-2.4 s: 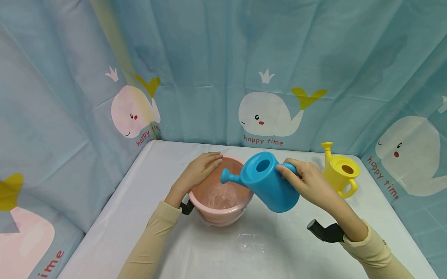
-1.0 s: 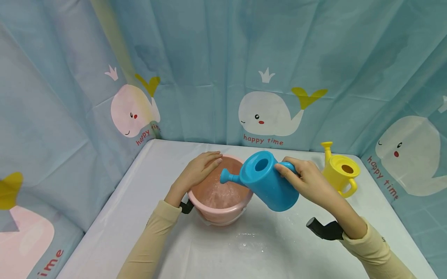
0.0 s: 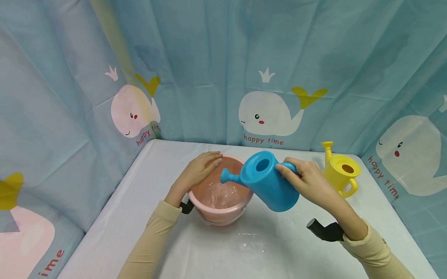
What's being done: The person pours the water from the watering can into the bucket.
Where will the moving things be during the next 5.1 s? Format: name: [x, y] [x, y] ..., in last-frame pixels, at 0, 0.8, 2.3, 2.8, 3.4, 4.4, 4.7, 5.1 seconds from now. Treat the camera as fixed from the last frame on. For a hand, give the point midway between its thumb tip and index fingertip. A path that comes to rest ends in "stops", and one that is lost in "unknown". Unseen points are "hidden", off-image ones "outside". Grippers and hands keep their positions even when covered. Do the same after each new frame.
right hand: [278, 174] [277, 174] [276, 174] [275, 174] [275, 174] [277, 170] [278, 168] [276, 166]

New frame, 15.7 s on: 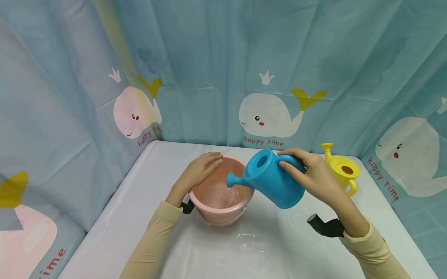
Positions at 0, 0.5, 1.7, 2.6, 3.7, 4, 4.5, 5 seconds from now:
right hand: [277, 161] [277, 161] [275, 157] [276, 158] [273, 155] [271, 154] [269, 153] [267, 153]

